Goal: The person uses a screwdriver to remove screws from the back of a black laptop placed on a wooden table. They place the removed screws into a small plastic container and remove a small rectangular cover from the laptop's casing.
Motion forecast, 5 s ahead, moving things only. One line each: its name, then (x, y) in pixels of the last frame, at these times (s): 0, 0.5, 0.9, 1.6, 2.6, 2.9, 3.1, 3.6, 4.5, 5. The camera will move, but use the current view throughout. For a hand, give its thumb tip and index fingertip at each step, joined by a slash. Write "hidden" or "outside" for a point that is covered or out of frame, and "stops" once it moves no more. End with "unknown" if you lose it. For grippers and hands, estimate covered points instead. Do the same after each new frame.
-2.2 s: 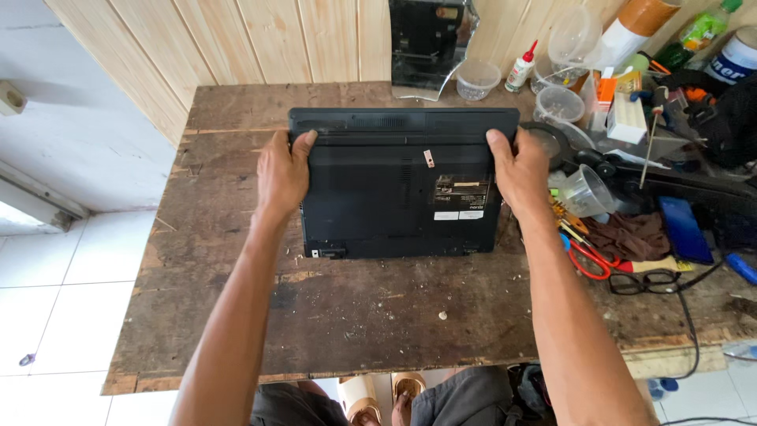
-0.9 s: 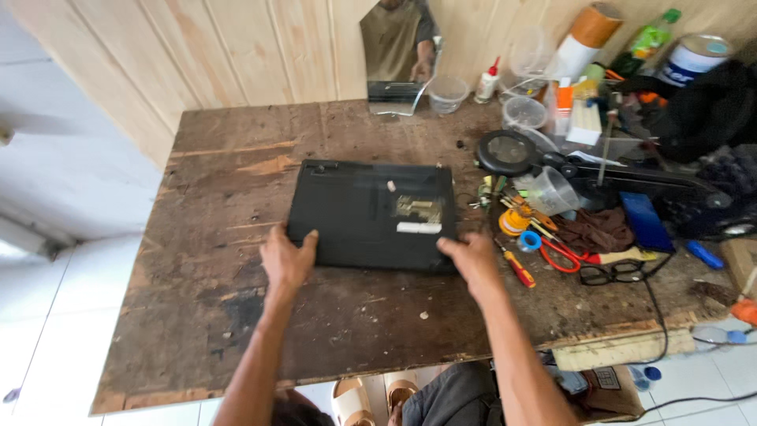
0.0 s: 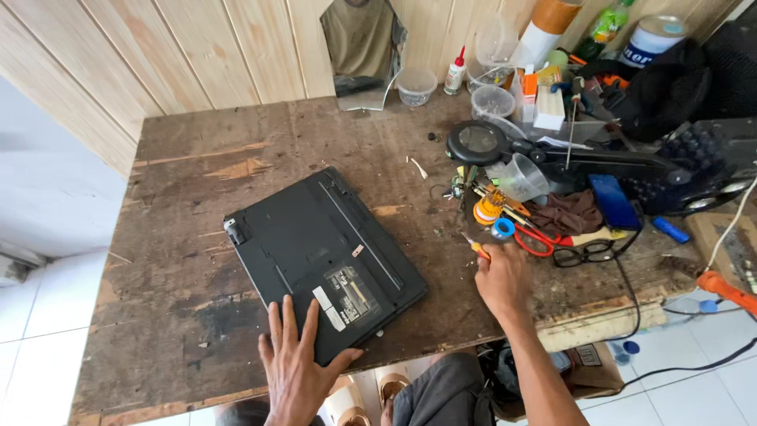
black laptop: (324, 265) (316, 266) (299, 275) (310, 269) stops
red and yellow screwdriver: (479, 248) (415, 289) (370, 304) (390, 306) (385, 296) (383, 293) (379, 297) (374, 306) (383, 300) (380, 299)
small black rectangular cover: (388, 270) (378, 282) (372, 278) stops
left hand: (359, 350)/(313, 297) (319, 337)/(304, 304) (329, 327)/(337, 326) (361, 345)/(354, 320) (366, 315)/(366, 316) (378, 321)/(370, 311) (379, 325)/(370, 311) stops
right hand: (483, 259)/(483, 250) (422, 298)/(412, 277) (370, 313)/(374, 300) (381, 308)/(386, 291) (352, 308)/(353, 303) (361, 295)/(372, 289) (370, 306)/(367, 292) (362, 318)/(363, 297) (366, 294)/(371, 295) (381, 312)/(374, 291)

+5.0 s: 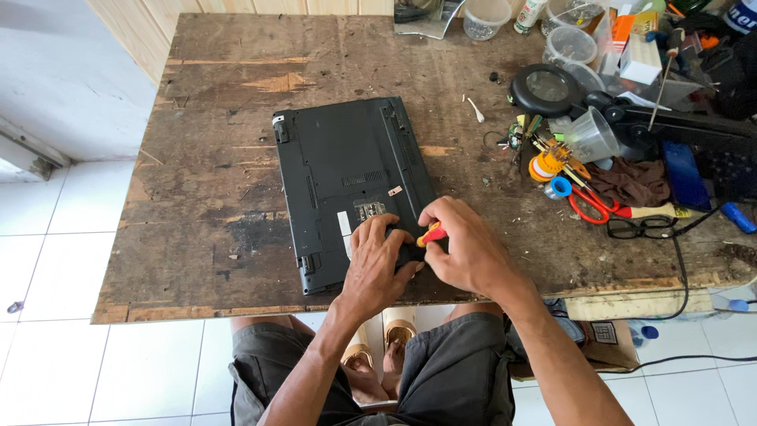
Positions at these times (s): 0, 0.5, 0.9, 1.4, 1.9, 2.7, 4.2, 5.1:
red and yellow screwdriver: (429, 234) (440, 229) (438, 234) (436, 233) (444, 233) (621, 161) hidden (469, 234)
clear plastic screw container: (589, 136) (589, 136) (589, 136) (589, 136) (589, 136) (588, 136) (207, 231) (212, 228)
left hand: (416, 268)/(407, 246) (419, 265)/(408, 250) (418, 260)/(407, 251) (411, 263)/(408, 244) (414, 262)/(408, 248) (406, 256)/(404, 245) (208, 237)/(200, 234) (316, 251)/(279, 223)
right hand: (428, 248)/(424, 225) (416, 229)/(427, 215) (416, 228)/(430, 231) (429, 241)/(427, 216) (430, 226)/(435, 215) (605, 160)/(612, 145) (245, 250)/(242, 248) (451, 239)/(456, 229)

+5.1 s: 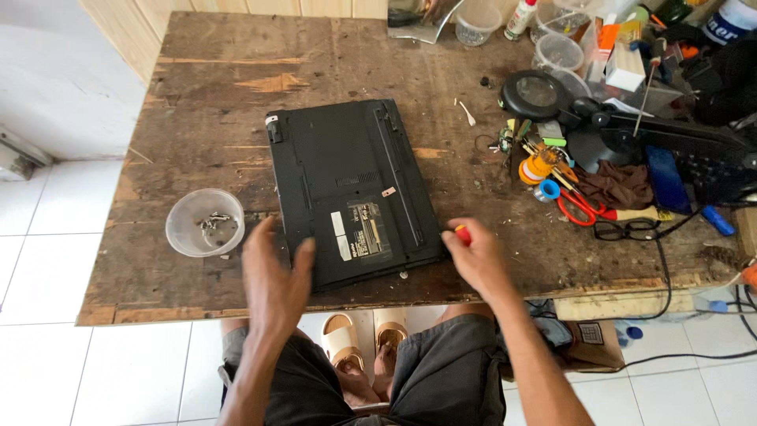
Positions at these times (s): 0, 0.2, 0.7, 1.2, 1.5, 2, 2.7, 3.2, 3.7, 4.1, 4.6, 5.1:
black laptop: (355, 193) (352, 194) (351, 212) stops
red and yellow screwdriver: (461, 233) (449, 234) (458, 269) (414, 213) (411, 214) (401, 214) (387, 214) (394, 211) (400, 209) (400, 211) (397, 214) (404, 211)
small black rectangular cover: (416, 220) (413, 219) (402, 273) stops
left hand: (310, 248)/(273, 220) (312, 217)/(275, 210) (321, 227)/(294, 186) (385, 246)/(383, 227) (384, 244)/(383, 230) (384, 232)/(384, 231) (381, 233)/(381, 234) (384, 232)/(382, 230) (394, 251)/(379, 229) (390, 242)/(379, 229) stops
right hand: (444, 237)/(448, 228) (425, 232)/(439, 227) (437, 262)/(435, 261) (398, 215)/(408, 207) (393, 215)/(402, 207) (384, 209)/(383, 206) (370, 218)/(377, 204) (372, 199)/(395, 213) (382, 202)/(389, 205) (384, 207)/(387, 206) (394, 226)/(392, 204) (393, 198)/(406, 201)

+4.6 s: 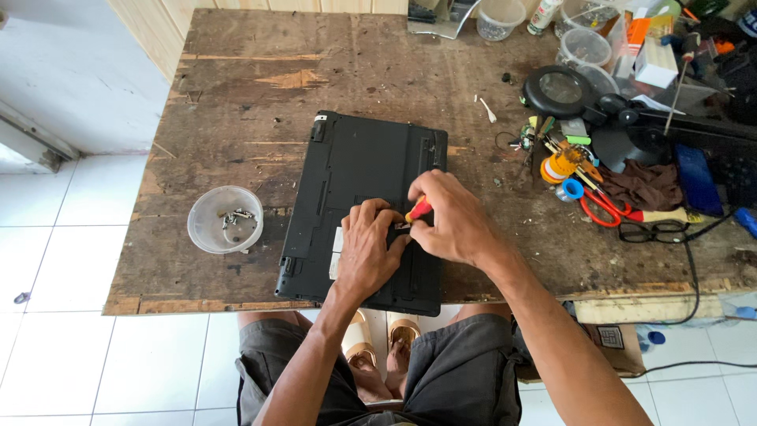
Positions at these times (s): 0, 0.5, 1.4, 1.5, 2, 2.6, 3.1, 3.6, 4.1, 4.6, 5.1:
red and yellow screwdriver: (416, 212) (424, 210) (445, 213) (443, 214) (434, 217) (433, 217) (432, 215) (428, 221) (423, 210) (418, 210) (429, 207)
right hand: (414, 225)/(411, 202) (412, 196)/(426, 199) (431, 202)/(438, 208) (428, 203)/(435, 209) (420, 206)/(427, 216) (422, 207)/(431, 216) (419, 204)/(428, 213) (415, 219)/(416, 215) (408, 206)/(408, 203) (411, 223)/(414, 200) (412, 197)/(421, 202)

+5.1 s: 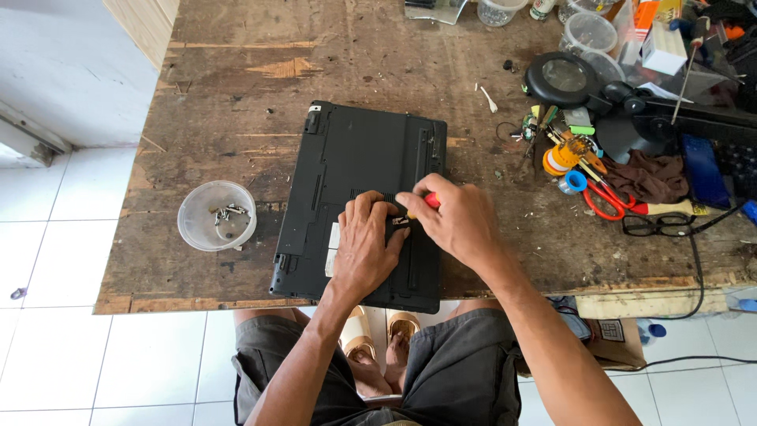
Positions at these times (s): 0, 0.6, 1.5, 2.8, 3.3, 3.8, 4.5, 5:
red and yellow screwdriver: (427, 202) (431, 204) (448, 212) (494, 223) stops
small black rectangular cover: (419, 264) (419, 264) (419, 264) (419, 264) (424, 249) (429, 240) (498, 170) (482, 166)
left hand: (405, 232)/(393, 220) (404, 233)/(393, 219) (406, 224)/(398, 227) (386, 245)/(390, 221) (391, 248)/(390, 221) (396, 264)/(398, 226) (383, 241)/(394, 217) (368, 243)/(378, 217)
right hand: (409, 192)/(419, 197) (414, 210)/(421, 188) (439, 206)/(441, 188) (411, 289)/(405, 276) (405, 290)/(411, 286) (411, 280)/(419, 283) (505, 171)/(495, 159) (477, 211)/(473, 189)

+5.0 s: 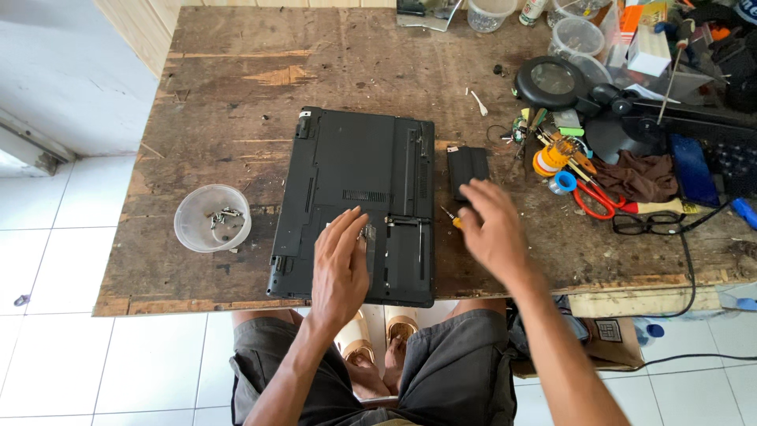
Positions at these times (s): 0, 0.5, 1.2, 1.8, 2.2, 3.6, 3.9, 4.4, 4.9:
black laptop: (355, 204) (355, 204) (356, 207) (347, 222) (342, 230) (379, 217) (376, 216) (374, 205) (371, 205)
red and yellow screwdriver: (457, 221) (468, 202) (407, 128) (429, 148) (445, 172) (502, 275) (501, 278) (501, 270) (399, 277)
clear plastic screw container: (213, 219) (213, 219) (206, 220) (193, 190) stops
left hand: (358, 244)/(366, 218) (311, 303)/(254, 277) (235, 249)/(157, 237) (219, 222)/(152, 201) (287, 267)/(228, 245) (308, 237)/(279, 204) (346, 268)/(336, 244) (367, 279)/(332, 244) (361, 280)/(350, 271)
right hand: (465, 211)/(461, 189) (480, 215)/(476, 197) (415, 136)/(413, 119) (434, 158)/(437, 143) (455, 181)/(455, 177) (489, 269)/(490, 255) (484, 276)/(483, 266) (494, 281)/(502, 262) (418, 278)/(424, 266)

